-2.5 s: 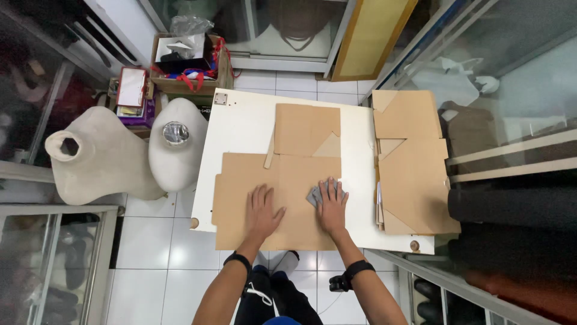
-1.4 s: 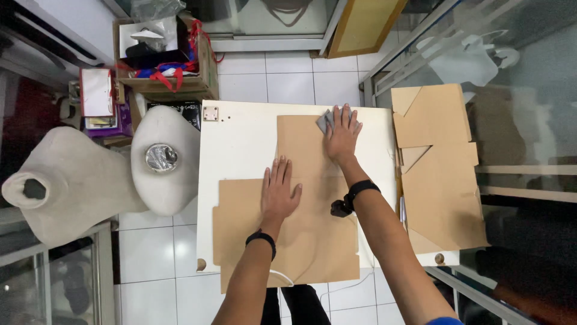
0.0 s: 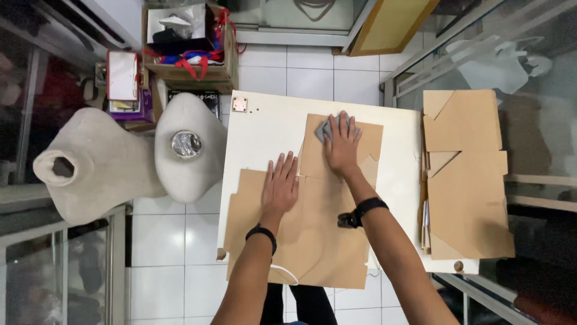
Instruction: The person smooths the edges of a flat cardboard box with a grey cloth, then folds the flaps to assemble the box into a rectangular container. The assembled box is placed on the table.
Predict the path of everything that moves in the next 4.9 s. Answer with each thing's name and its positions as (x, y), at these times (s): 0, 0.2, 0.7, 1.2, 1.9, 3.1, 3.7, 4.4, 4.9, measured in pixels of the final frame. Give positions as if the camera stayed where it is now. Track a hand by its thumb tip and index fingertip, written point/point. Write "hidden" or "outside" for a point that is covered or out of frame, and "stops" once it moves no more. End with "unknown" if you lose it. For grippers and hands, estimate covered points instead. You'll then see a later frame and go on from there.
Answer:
brown cardboard box: (311, 208) (311, 205) (311, 203) (310, 204) (317, 202) (338, 231) (351, 231) (330, 223) (315, 207)
grey cloth: (331, 129) (317, 167) (314, 113) (309, 149) (386, 172) (413, 230) stops
left hand: (298, 178)/(297, 157) (299, 178)/(295, 157) (298, 177)/(294, 157) (299, 178)/(293, 158) (301, 178)/(296, 157) (381, 231)/(350, 188) (341, 214)/(333, 183) (323, 230)/(290, 186) (310, 208)/(290, 182)
right hand: (327, 134)/(334, 113) (311, 178)/(312, 154) (305, 121)/(311, 98) (307, 159)/(310, 135) (379, 174)/(393, 159) (371, 258)/(365, 248) (427, 223)/(423, 210) (386, 237)/(396, 185) (362, 243)/(362, 205)

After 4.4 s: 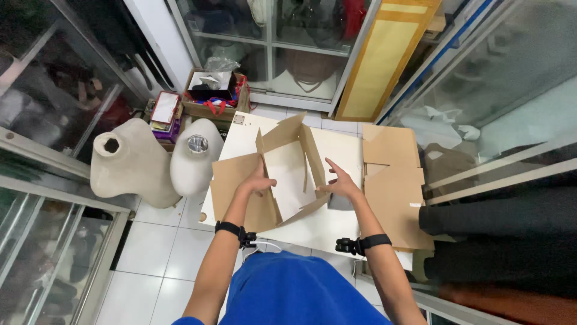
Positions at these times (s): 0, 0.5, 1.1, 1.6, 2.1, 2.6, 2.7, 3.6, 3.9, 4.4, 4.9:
brown cardboard box: (281, 176) (274, 170) (275, 166) (276, 166) (273, 167) (272, 164) (274, 164) (279, 171) stops
left hand: (275, 179)/(259, 149) (270, 166)/(260, 152) (293, 188)/(268, 161) (292, 181)/(268, 163) (291, 177)/(266, 158) (290, 175)/(264, 155) (290, 175)/(264, 155) (293, 175)/(273, 146) (293, 174)/(271, 147) (292, 171)/(270, 145) (290, 170)/(271, 146)
right hand: (317, 189)/(327, 157) (303, 198)/(308, 176) (307, 220)/(306, 186) (296, 204)/(302, 201) (300, 186)/(308, 185) (300, 182)/(307, 182) (299, 182)/(309, 182) (309, 166)/(329, 152) (307, 132)/(326, 115) (307, 147)/(316, 143) (309, 150)/(323, 142)

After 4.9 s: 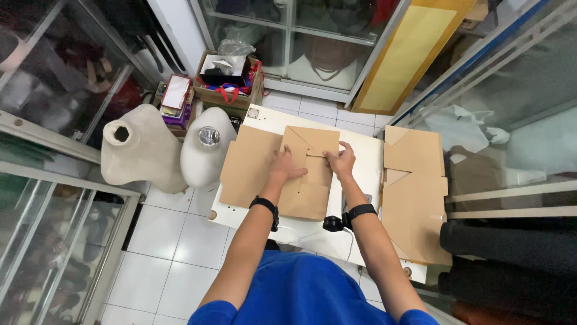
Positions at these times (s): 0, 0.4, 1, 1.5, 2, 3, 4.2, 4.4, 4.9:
brown cardboard box: (292, 172) (292, 171) (294, 171) (294, 173) (293, 173) (298, 172) (304, 149) (299, 148) (285, 148)
left hand: (304, 173)/(283, 146) (305, 171)/(283, 144) (306, 171)/(284, 144) (309, 174)/(285, 146) (309, 175)/(285, 146) (312, 171)/(287, 144) (278, 148)/(280, 134) (277, 159)/(271, 141) (272, 178)/(245, 156)
right hand: (324, 153)/(340, 143) (324, 153)/(339, 143) (326, 154)/(341, 145) (312, 160)/(308, 149) (315, 160)/(312, 154) (334, 156)/(339, 148) (317, 184)/(341, 159) (302, 188)/(311, 179) (283, 202)/(285, 191)

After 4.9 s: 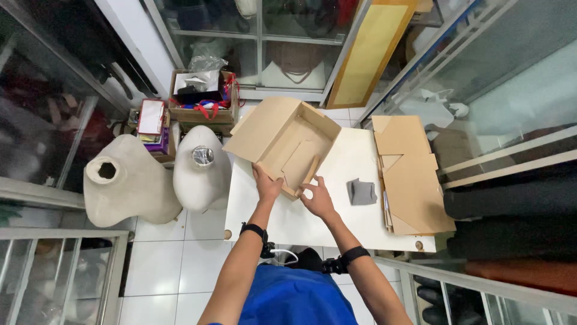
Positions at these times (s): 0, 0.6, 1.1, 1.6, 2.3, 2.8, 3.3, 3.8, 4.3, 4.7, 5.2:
brown cardboard box: (290, 144) (296, 160) (297, 160) (300, 163) (302, 160) (305, 165) (301, 169) (300, 169) (300, 167) (301, 169) (298, 165)
left hand: (282, 176)/(251, 161) (267, 169)/(259, 153) (283, 185)/(278, 167) (269, 155)/(260, 142) (256, 163)/(257, 144) (258, 153)/(257, 152) (248, 154)/(247, 150) (273, 182)/(257, 160) (273, 178)/(252, 157) (266, 184)/(256, 165) (274, 190)/(249, 165)
right hand: (301, 196)/(300, 185) (315, 192)/(319, 186) (332, 178)/(337, 169) (342, 156)/(344, 153) (343, 152)/(342, 142) (376, 144)/(354, 143) (339, 177)/(341, 168) (317, 204)/(323, 179) (316, 195)/(324, 177) (320, 191)/(330, 175) (315, 192)/(326, 177)

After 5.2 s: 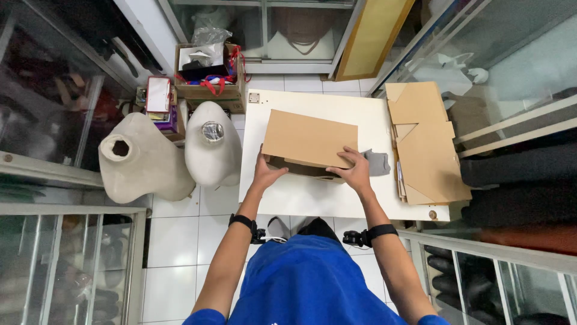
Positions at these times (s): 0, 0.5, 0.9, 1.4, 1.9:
left hand: (286, 168)/(260, 144) (286, 167)/(256, 144) (276, 154)/(261, 140) stops
right hand: (327, 170)/(339, 154) (325, 174)/(332, 156) (327, 175)/(329, 158) (332, 184)/(330, 161) (351, 148)/(358, 136)

